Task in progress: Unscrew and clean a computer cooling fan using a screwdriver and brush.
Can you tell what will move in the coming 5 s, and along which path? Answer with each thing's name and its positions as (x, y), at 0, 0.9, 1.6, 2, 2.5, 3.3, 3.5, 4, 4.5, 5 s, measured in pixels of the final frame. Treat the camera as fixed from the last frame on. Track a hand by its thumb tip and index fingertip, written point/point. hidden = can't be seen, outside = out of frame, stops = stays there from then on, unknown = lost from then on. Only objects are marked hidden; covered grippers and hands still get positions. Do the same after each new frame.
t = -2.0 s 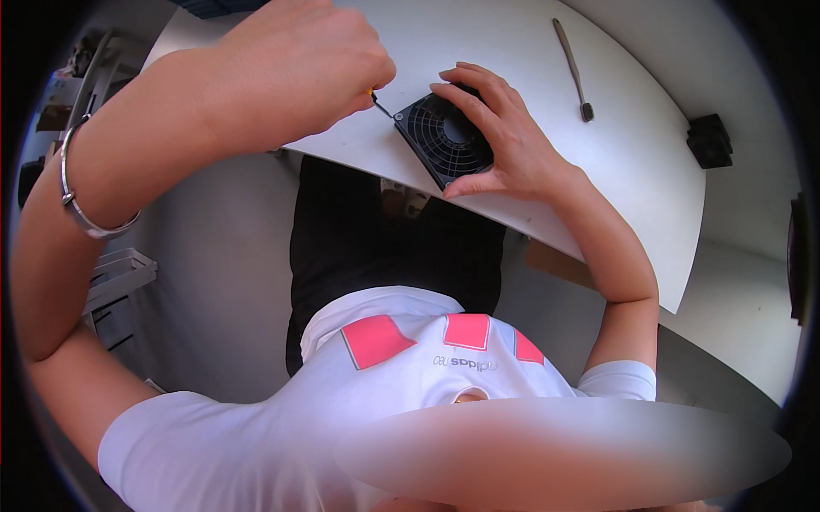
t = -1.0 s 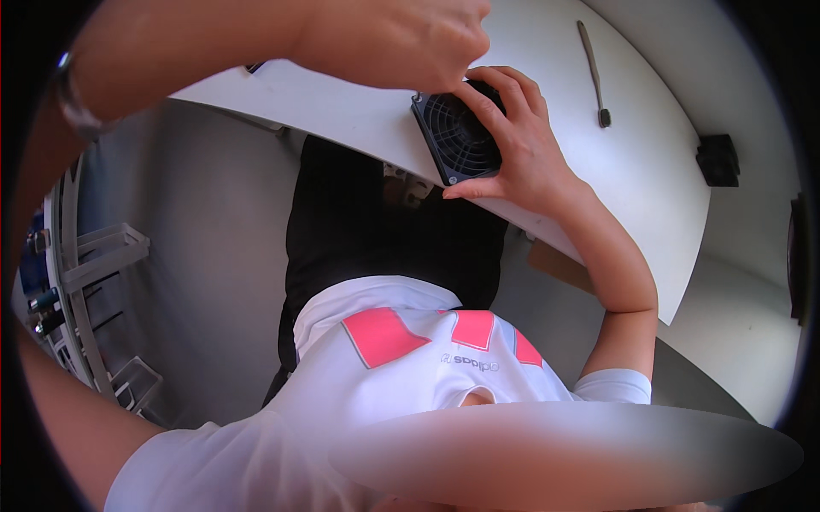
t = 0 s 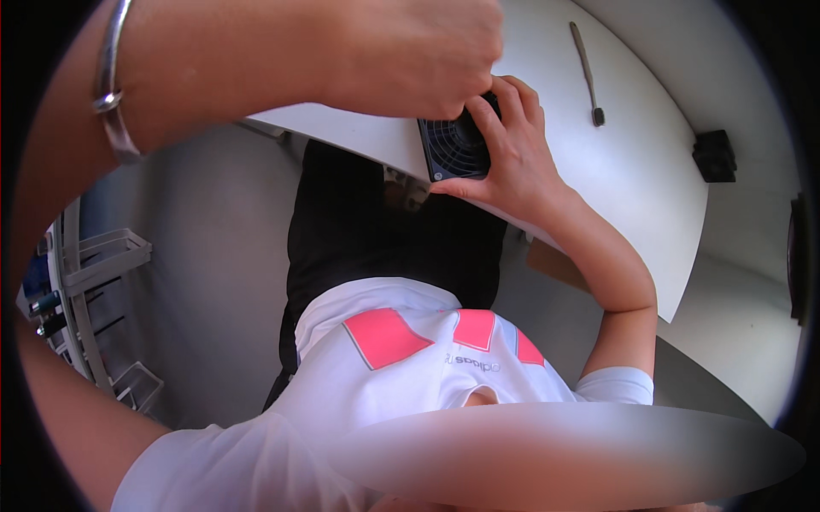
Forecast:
yellow-handled screwdriver: hidden hidden (394, 48) hidden hidden (429, 67) (408, 55) (419, 54) (430, 53) (437, 74)
left hand: (396, 83)/(387, 60) (395, 78)/(382, 58) (386, 57)/(371, 50) (428, 49)/(422, 29) (427, 63)/(408, 51) (411, 56)/(374, 40) (397, 54)/(364, 46) (413, 53)/(405, 32) (413, 40)/(414, 36) (402, 49)/(404, 41)
right hand: (437, 186)/(456, 86) (438, 175)/(461, 80) (431, 175)/(462, 83) (442, 176)/(463, 90) (439, 174)/(463, 88) stops

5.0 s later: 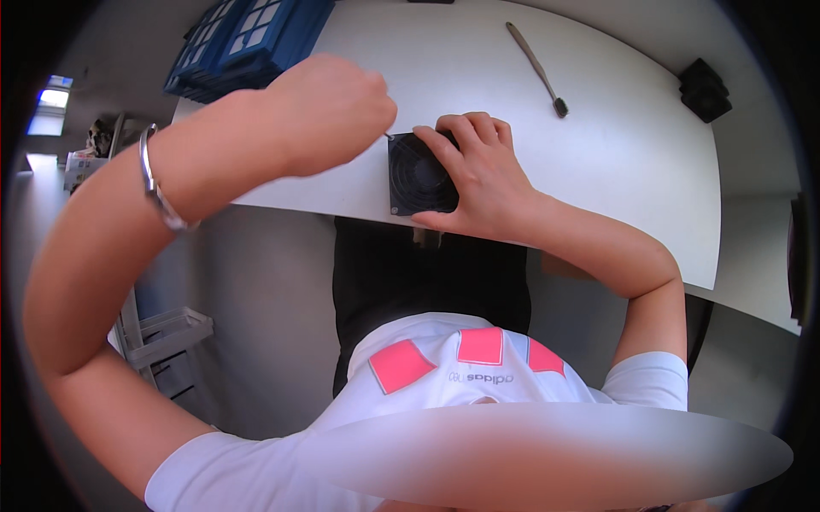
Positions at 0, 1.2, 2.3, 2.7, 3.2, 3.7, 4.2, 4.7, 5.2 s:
yellow-handled screwdriver: (387, 134) hidden (392, 87) (402, 63) (414, 44) (405, 45) (412, 46) (405, 47) (397, 39)
black fan grille: (427, 173) (432, 164) (437, 152) (435, 145) (446, 132) (448, 126) stops
black computer cooling fan: (427, 177) (433, 168) (437, 156) (435, 149) (445, 136) (447, 130) stops
left hand: (350, 124)/(349, 117) (368, 109)/(372, 98) (405, 79)/(411, 58) (438, 47)/(422, 31) (440, 29)/(446, 19) (419, 29)/(425, 17) (433, 37)/(428, 10) (423, 27)/(413, 12) (404, 20)/outside
right hand: (423, 214)/(425, 133) (429, 203)/(428, 124) (434, 191)/(436, 112) (432, 183)/(435, 106) (439, 168)/(451, 94) stops

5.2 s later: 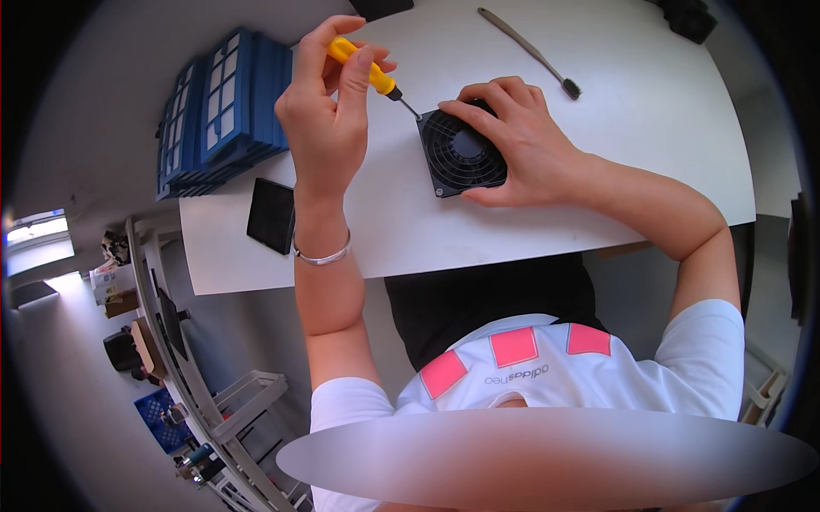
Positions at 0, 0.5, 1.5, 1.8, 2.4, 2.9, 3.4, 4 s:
yellow-handled screwdriver: (377, 78) (377, 72) (410, 98) (412, 105) (420, 141) (398, 146) (431, 162) (410, 164)
black fan grille: (464, 146) (463, 141) (469, 117) (468, 115) (465, 115) (462, 115) (463, 125) (461, 132)
black computer cooling fan: (464, 150) (463, 145) (469, 122) (468, 120) (464, 120) (461, 120) (462, 130) (460, 137)
left hand: (375, 54)/(364, 28) (379, 46)/(362, 25) (421, 77)/(399, 40) (422, 85)/(402, 47) (418, 139)/(419, 99) (404, 137)/(375, 116) (383, 167)/(385, 166) (384, 165)/(376, 157)
right hand: (472, 187)/(450, 107) (469, 182)/(453, 110) (472, 156)/(459, 86) (469, 154)/(460, 83) unknown

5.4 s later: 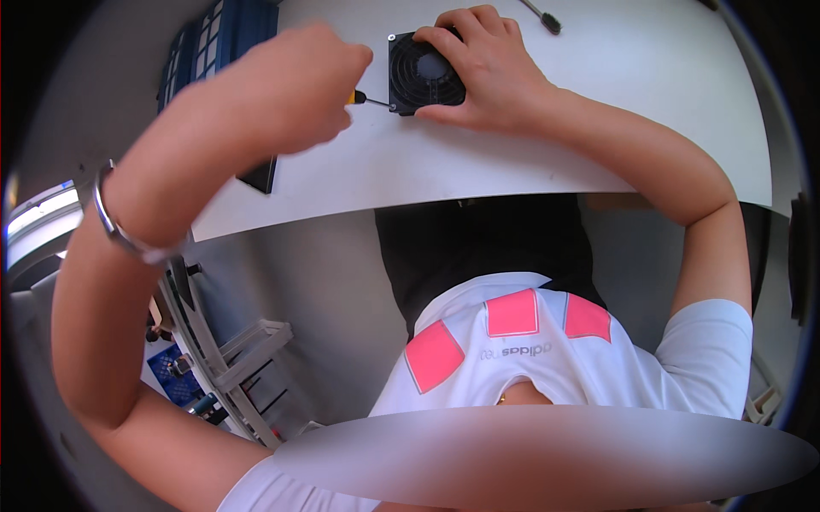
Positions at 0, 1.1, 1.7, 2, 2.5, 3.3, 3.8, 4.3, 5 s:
yellow-handled screwdriver: (355, 97) (344, 110) (327, 110) (358, 103) (359, 107) (339, 115) (339, 120) (336, 135) (366, 70)
black fan grille: (430, 69) (422, 69) (423, 67) (423, 66) (422, 67) (423, 68) (423, 68) (422, 69) (444, 27)
black computer cooling fan: (430, 74) (422, 73) (423, 72) (423, 70) (422, 72) (423, 73) (423, 73) (422, 75) (448, 66)
left hand: (333, 102)/(323, 90) (328, 108)/(324, 96) (323, 115)/(315, 101) (341, 111)/(320, 95) (348, 108)/(341, 91) (335, 124)/(321, 109) (341, 128)/(316, 129) (344, 140)/(321, 150) (413, 112)/(376, 36)
right hand: (424, 107)/(423, 32) (419, 106)/(416, 30) (419, 105)/(419, 27) (417, 106)/(417, 26) (416, 107)/(416, 30) (416, 107)/(418, 30) (417, 103)/(420, 28) (415, 108)/(417, 31) (438, 74)/outside

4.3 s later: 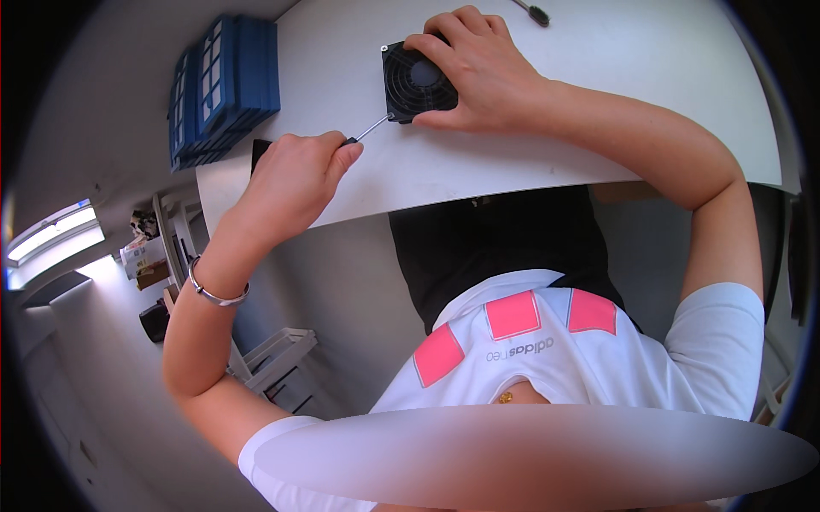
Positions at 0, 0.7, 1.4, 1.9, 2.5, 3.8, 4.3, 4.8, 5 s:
yellow-handled screwdriver: (347, 143) (371, 81) (337, 89) (427, 125) (390, 99) (330, 161) stops
black fan grille: (423, 77) (436, 35) (361, 21) (335, 72) (333, 64) stops
black computer cooling fan: (423, 82) (446, 72) (446, 72) (446, 72) (449, 60) (438, 67) (449, 58) (450, 48) (450, 42)
gray toothbrush: (521, 4) (521, 4) (521, 4) (521, 4) (521, 4) (433, 122) (382, 59) (375, 36) (384, 46)
left hand: (355, 148)/(335, 158) (418, 117)/(378, 48) (343, 81)/(352, 82) (448, 139)/(431, 130) (398, 108)/(387, 89) (397, 134)/(383, 109) (372, 57)/(370, 58) (355, 63)/(354, 55) (365, 65)/(362, 60)
right hand: (420, 114)/(415, 41) (438, 80)/(426, 5) (377, 54)/outside (360, 89)/(324, 35) (498, 104)/(473, 7) (485, 79)/(478, 79) (479, 99)/(444, 19) (495, 93)/outside (490, 86)/outside

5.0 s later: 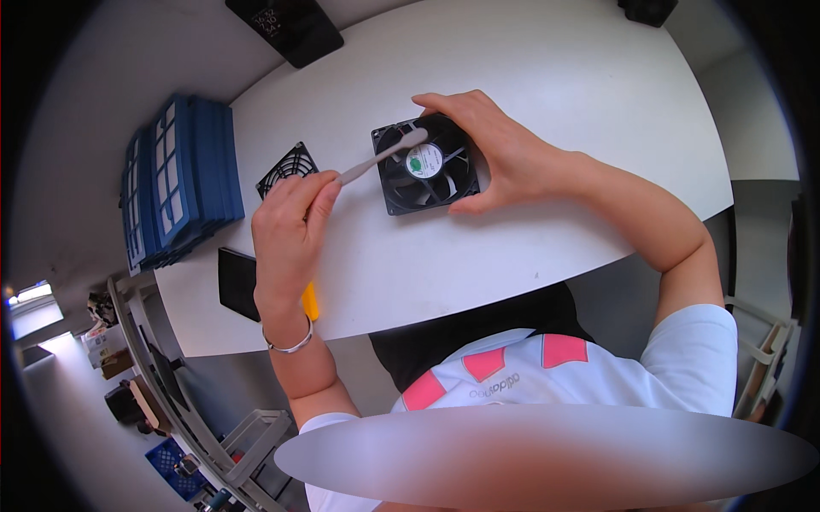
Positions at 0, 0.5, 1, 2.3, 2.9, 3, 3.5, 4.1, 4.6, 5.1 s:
gray toothbrush: (356, 170) (347, 164) (351, 177) (341, 184) (324, 170) (329, 174) (333, 189) (346, 192) (352, 187) (353, 195)
left hand: (334, 185)/(328, 176) (330, 180)/(326, 182) (330, 191)/(327, 194) (305, 223)/(311, 197) (298, 178)/(316, 167) (302, 184)/(319, 173) (317, 190)/(333, 187) (336, 193)/(340, 192) (344, 188)/(347, 186) (343, 201)/(349, 197)
right hand: (459, 199)/(421, 101) (463, 196)/(425, 101) (465, 197)/(425, 105) (463, 200)/(444, 133) (460, 191)/(447, 128) (460, 192)/(447, 130) (462, 195)/(442, 130) (462, 192)/(447, 129) (463, 197)/(453, 141) (461, 193)/(451, 135)

